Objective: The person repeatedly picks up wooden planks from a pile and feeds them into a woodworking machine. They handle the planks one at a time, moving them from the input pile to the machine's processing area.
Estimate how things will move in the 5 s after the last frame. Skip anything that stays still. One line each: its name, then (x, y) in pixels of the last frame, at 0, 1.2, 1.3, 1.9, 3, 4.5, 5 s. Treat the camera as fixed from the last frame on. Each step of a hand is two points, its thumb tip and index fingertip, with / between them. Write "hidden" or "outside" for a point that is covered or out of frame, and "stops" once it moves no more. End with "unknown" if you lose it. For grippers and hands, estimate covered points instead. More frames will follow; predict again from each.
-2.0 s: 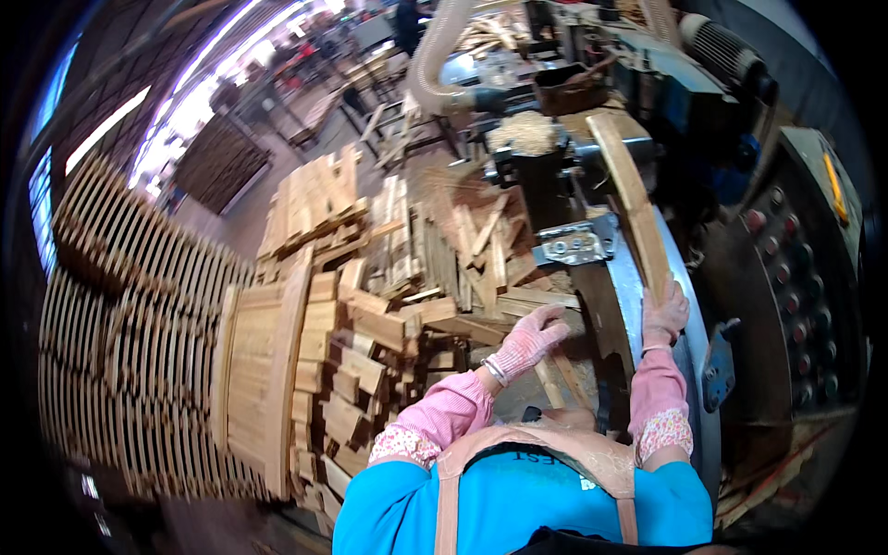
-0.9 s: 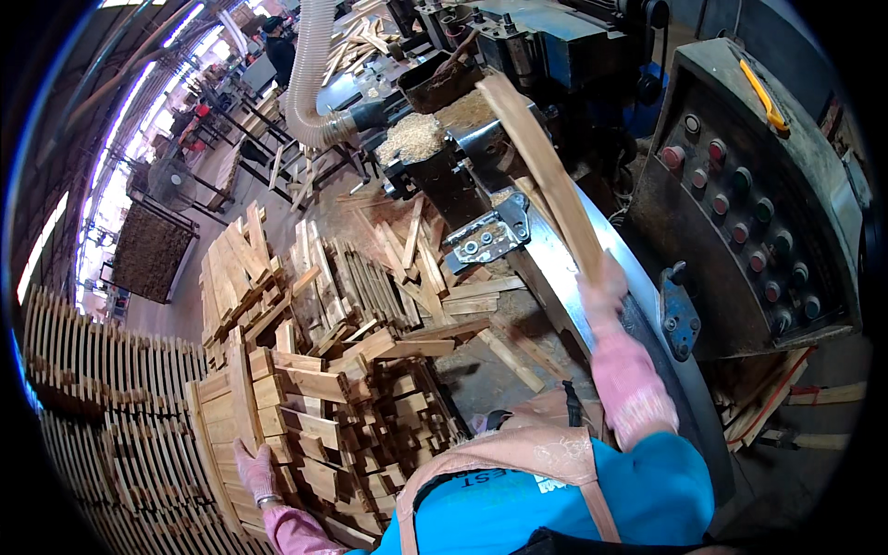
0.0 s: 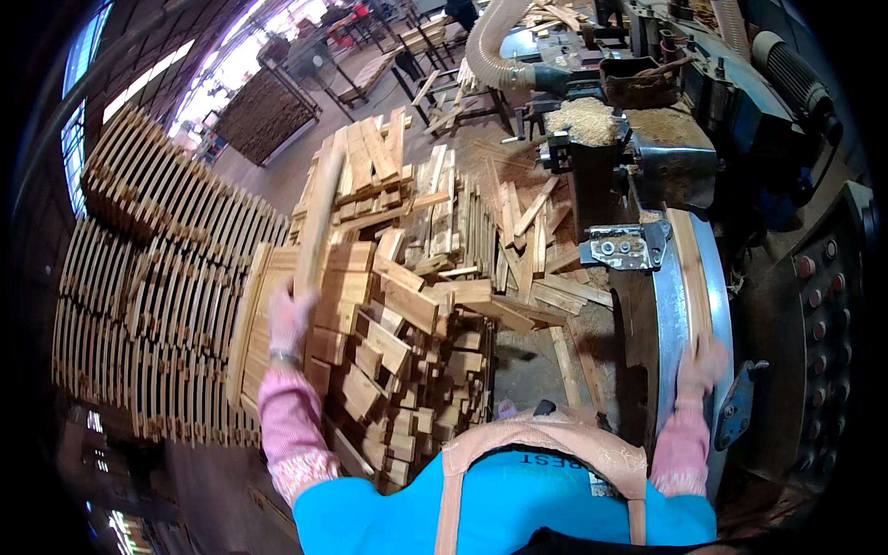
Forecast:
long wooden planks: (316, 229) (716, 204) (696, 197) (701, 367) (692, 233) hidden hidden
narrow wooden plank: (246, 326) (246, 326) (246, 326) (255, 287) (688, 371) (690, 272) (677, 244)
tan wooden planks: hidden hidden hidden hidden hidden (245, 403) (298, 439)
left hand: (317, 289)/(301, 273) (534, 274)/(530, 256) (505, 254)/(498, 231) (257, 322)/(249, 316) (621, 311)/(622, 303) (262, 406)/(270, 413) (285, 425)/(294, 426)
right hand: (689, 347)/(701, 340) (700, 323)/(725, 306) (699, 303)/(722, 286) (684, 461)/(701, 454) (653, 476)/(683, 461) (690, 331)/(702, 316) (662, 280)/(674, 261)

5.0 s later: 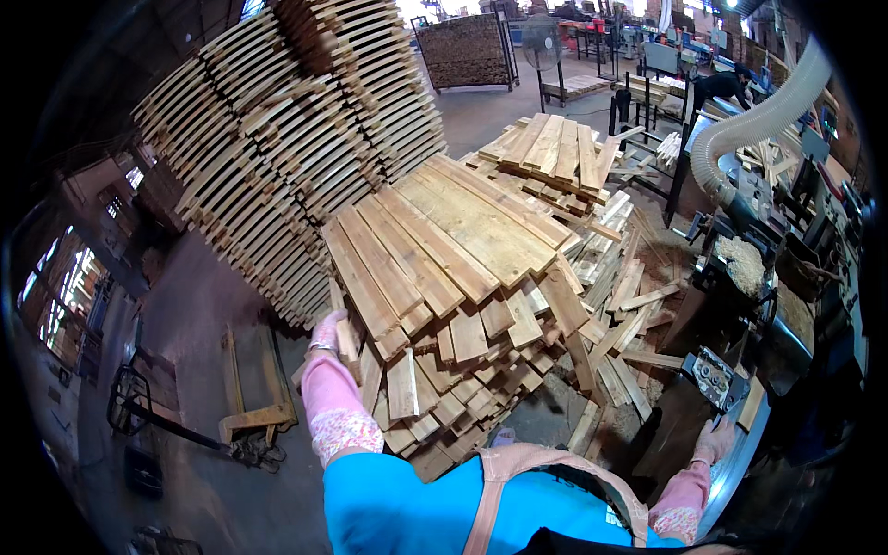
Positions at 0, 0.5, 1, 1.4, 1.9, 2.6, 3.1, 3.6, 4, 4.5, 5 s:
tan wooden planks: (344, 333) (503, 212) (702, 497) (772, 383) (703, 493) (746, 421) hidden hidden hidden hidden hidden
light wooden planks: hidden hidden hidden hidden (357, 271) (521, 211) (706, 467) (764, 380) (711, 479) (733, 439) (764, 410)
light wooden planks: (357, 280) (357, 280) (357, 280) (357, 280) (357, 280) (357, 280) (357, 280) (357, 280) (378, 261) (391, 223) (707, 295)
left hand: (339, 311)/(344, 318) (510, 260)/(490, 228) (631, 432)/(639, 408) (621, 346)/(627, 306) (355, 258)/(345, 257) (491, 217)/(479, 206) (673, 456)/(677, 441) (666, 371)/(671, 343) (380, 245)/(361, 235) (378, 219)/(380, 218) (702, 344)/(700, 319)
right hand: (712, 425)/(728, 417) (581, 362)/(591, 322) outside (714, 455)/(743, 453) outside (704, 396)/(720, 390) (622, 547)/(654, 547) (712, 457)/(738, 455) outside (688, 492)/(705, 487) (666, 411)/(706, 389)

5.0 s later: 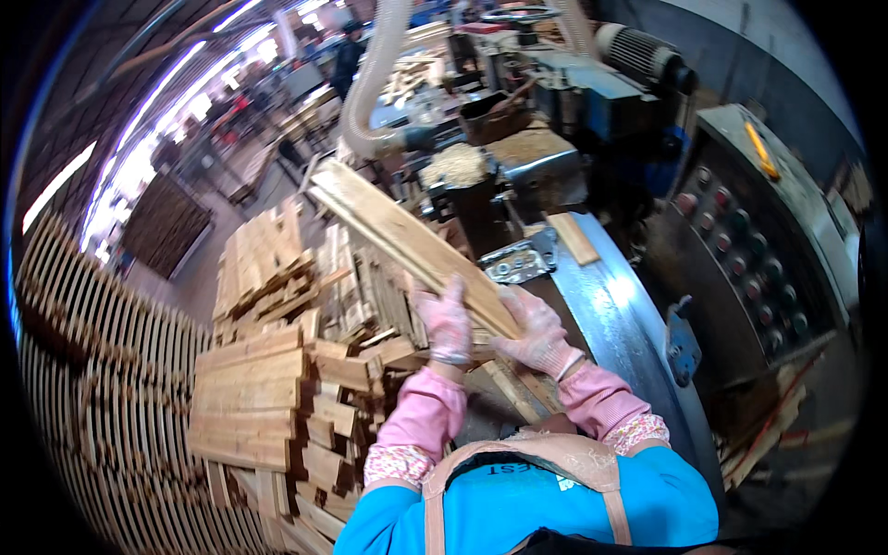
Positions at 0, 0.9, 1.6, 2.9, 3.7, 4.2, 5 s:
light wooden planks: (413, 250) (577, 226) (581, 259) hidden hidden hidden hidden
light wooden planks: (240, 447) (240, 447) (216, 432) (575, 226) (582, 256) (574, 231) hidden
tan wooden planks: (241, 423) (241, 423) (241, 423) (241, 423) (230, 377) (513, 265) (584, 242)
left hand: (457, 277)/(437, 263) (315, 340)/(278, 325) (207, 431)/(207, 431) (279, 333)/(259, 321) (205, 375)/(202, 381) (523, 294)/(515, 286) (288, 325)/(259, 324)
right hand: (500, 339)/(507, 290) (603, 314)/(618, 286) (608, 319)/(609, 299) (596, 311)/(612, 283) (593, 307)/(602, 289) (564, 370)/(582, 331) (609, 326)/(623, 302)

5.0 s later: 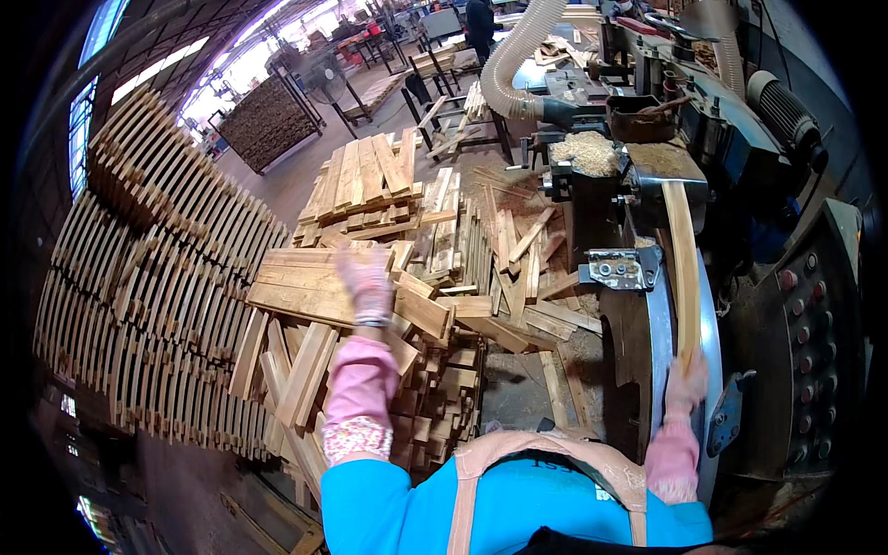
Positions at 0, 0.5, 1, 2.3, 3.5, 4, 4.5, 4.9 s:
tan wooden planks: (684, 273) (680, 305) (678, 281) hidden hidden hidden hidden hidden
wide yellowish wooden plank: (301, 301) (305, 308) (468, 221) (684, 342) (656, 324) (684, 233) (685, 362) (678, 288)
reddish wooden planks: (312, 259) (312, 259) (312, 259) (312, 259) (312, 259) (312, 259) (327, 263) (357, 235)
left hand: (379, 248)/(349, 238) (288, 300)/(291, 307) (496, 237)/(479, 224) (407, 320)/(384, 303) (585, 309)/(576, 291) (448, 270)/(436, 279) (365, 264)/(371, 265) (413, 271)/(412, 269)
right hand: (675, 365)/(696, 346) (680, 385)/(695, 371) (589, 335)/(605, 288) (682, 449)/(701, 432) (644, 435)/(674, 411) (678, 322)/(700, 305) (669, 460)/(693, 446) (676, 351)/(690, 335)

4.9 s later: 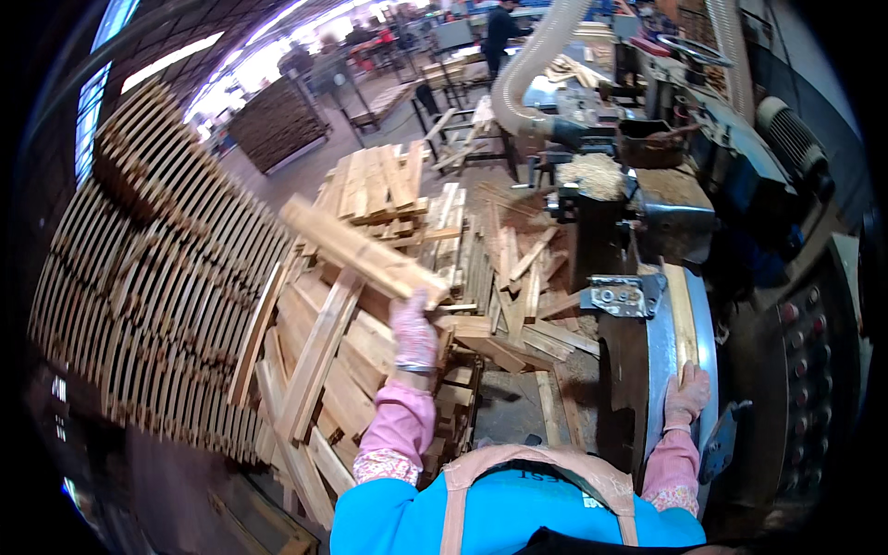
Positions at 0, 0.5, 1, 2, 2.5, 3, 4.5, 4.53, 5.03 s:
wide yellowish wooden plank: (681, 316) (683, 289) hidden hidden hidden hidden hidden hidden hidden
reddish wooden planks: (364, 251) (645, 252) (698, 308) (689, 338) (679, 293) hidden hidden hidden hidden
light wooden planks: (257, 333) (257, 333) (257, 333) (266, 294) (286, 211) (669, 362) (682, 312) (681, 312) (686, 279)
long pale wooden planks: (319, 354) (319, 354) (319, 354) (319, 354) (319, 354) (319, 354) (369, 269) (383, 249) (659, 334)
left hand: (418, 290)/(417, 287) (615, 422)/(628, 390) (556, 384)/(562, 349) (261, 321)/(255, 326) (272, 200)/(275, 190) (656, 373)/(656, 376) (366, 264)/(356, 247) (378, 253)/(369, 236) (618, 338)/(615, 321)
right hand: (675, 379)/(690, 363) (622, 392)/(661, 361) (678, 407)/(706, 395) (681, 408)/(702, 403) (627, 309)/(633, 296) (644, 468)/(674, 446) (675, 362)/(689, 349) (672, 356)/(687, 344) (630, 443)/(661, 419)

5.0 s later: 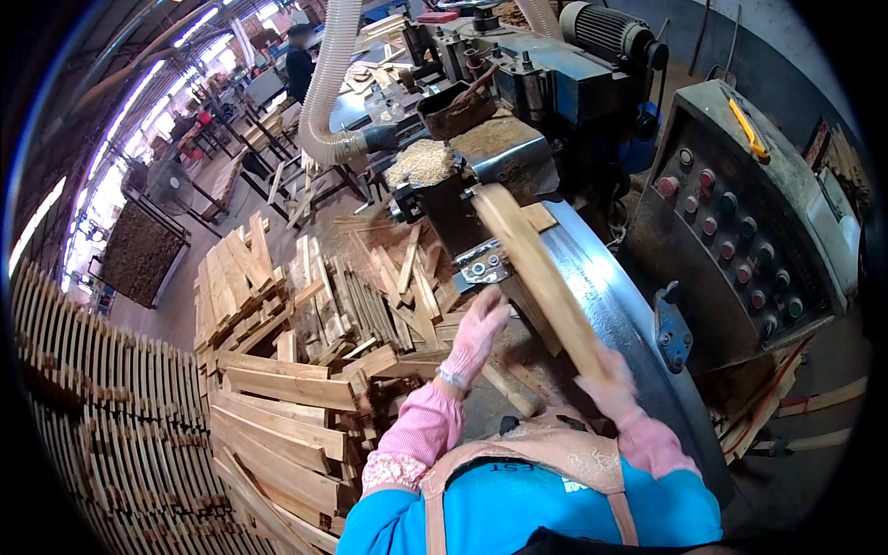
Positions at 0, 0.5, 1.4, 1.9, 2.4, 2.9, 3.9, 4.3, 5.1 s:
long pale wooden planks: (541, 277) (555, 195) (571, 260) (548, 238) hidden hidden hidden hidden hidden
narrow pale wooden plank: hidden hidden (250, 537) (279, 532) (218, 462) (534, 265) (539, 223) hidden hidden
long tan wooden plank: (258, 502) (258, 502) (258, 502) (274, 525) (216, 456) (393, 311) (577, 311) (576, 214) (595, 296)
left hand: (498, 307)/(491, 290) (443, 340)/(422, 318) outside (294, 512)/(278, 516) (239, 438)/(222, 426) (414, 308)/(389, 294) (518, 337)/(499, 309) (427, 314)/(401, 297) (269, 370)/(244, 381)
right hand: (577, 384)/(593, 347) (587, 282)/(602, 257) (614, 320)/(621, 297) (537, 278)/(537, 258) (369, 420)/(348, 389) (588, 364)/(595, 335) (615, 416)/(629, 383) (606, 318)/(627, 293) (637, 393)/(649, 374)

